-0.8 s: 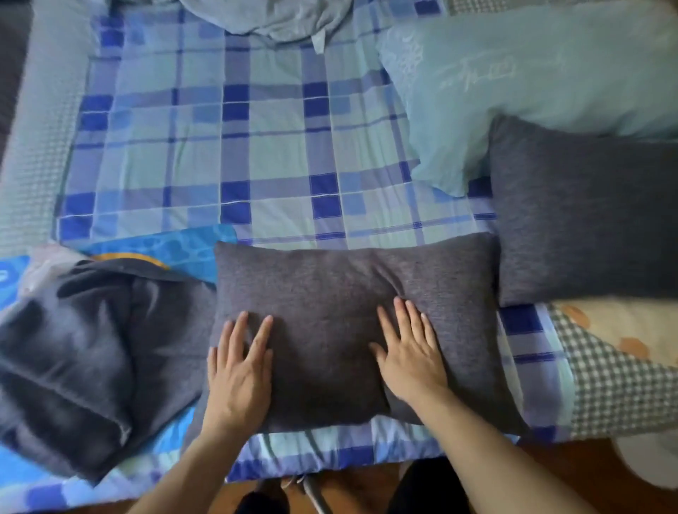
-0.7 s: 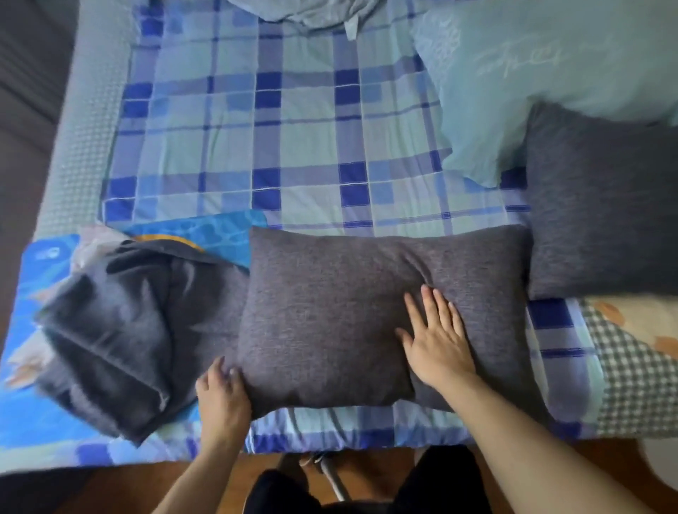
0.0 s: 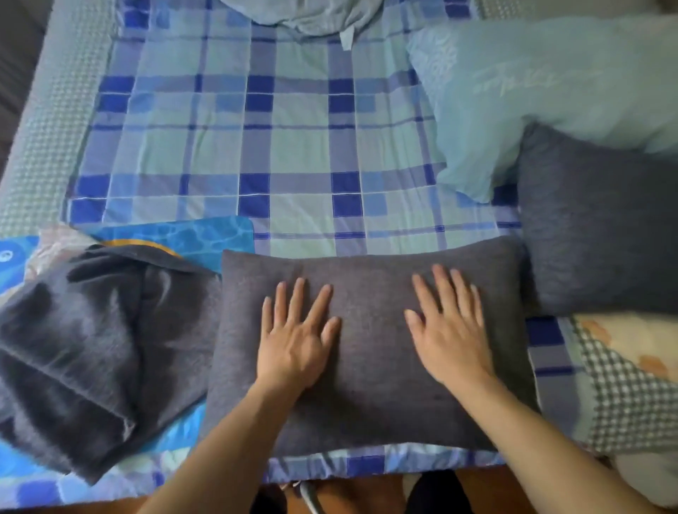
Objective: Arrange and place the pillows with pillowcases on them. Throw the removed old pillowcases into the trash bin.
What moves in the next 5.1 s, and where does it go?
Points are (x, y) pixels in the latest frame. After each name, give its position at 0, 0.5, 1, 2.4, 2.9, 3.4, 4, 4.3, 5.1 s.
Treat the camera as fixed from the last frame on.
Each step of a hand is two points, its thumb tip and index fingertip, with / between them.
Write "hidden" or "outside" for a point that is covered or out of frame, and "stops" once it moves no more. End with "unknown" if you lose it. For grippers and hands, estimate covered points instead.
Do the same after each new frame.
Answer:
gray pillow: (371, 355) (368, 353) (361, 352) (315, 151) stops
gray pillow: (604, 228) (604, 228) (604, 228) (659, 241) (522, 46) (350, 74) (345, 55) (354, 50) (354, 50)
gray pillowcase: (106, 350) (106, 350) (106, 350) hidden hidden hidden hidden (104, 328) (60, 340)
left hand: (338, 320)/(327, 284) (232, 252)/(231, 276) (218, 294)/(216, 308) (630, 220)/(577, 219) outside (284, 103)/(258, 70) (238, 93)/(220, 38) (151, 397)/(142, 360) outside
right hand: (408, 316)/(420, 282) (436, 314)/(445, 292) (465, 328)/(513, 326) outside outside (397, 121)/(443, 95) (392, 97)/(410, 71) (282, 324)/(287, 306) (47, 388)/(79, 356)

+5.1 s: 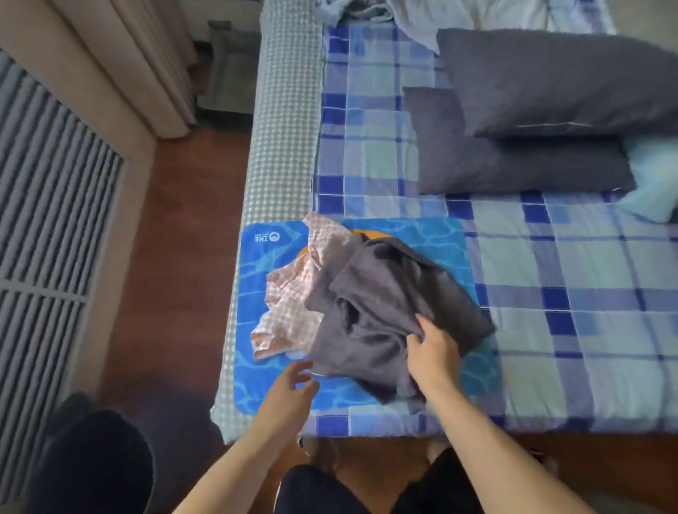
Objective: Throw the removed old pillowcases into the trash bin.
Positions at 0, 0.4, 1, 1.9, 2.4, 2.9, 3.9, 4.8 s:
gray pillowcase: (403, 302) (527, 305) (526, 311) (521, 310) (336, 369) (49, 465) (51, 513) hidden
gray pillowcase: hidden (417, 327) (421, 314) (369, 371) (153, 485) outside hidden hidden
pink checkered pillowcase: (295, 291) (295, 291) (296, 299) (308, 359) outside outside outside outside
left hand: (320, 380)/(317, 363) (330, 337)/(322, 305) (281, 318)/(275, 302) (329, 380)/(324, 389) (93, 506)/outside outside outside outside/(55, 513)
right hand: (416, 334)/(420, 315) (527, 336)/(545, 309) (405, 347)/(400, 297) (498, 339)/(502, 317) (345, 361)/(355, 356) (107, 430)/(104, 425) (100, 474)/(94, 471) outside

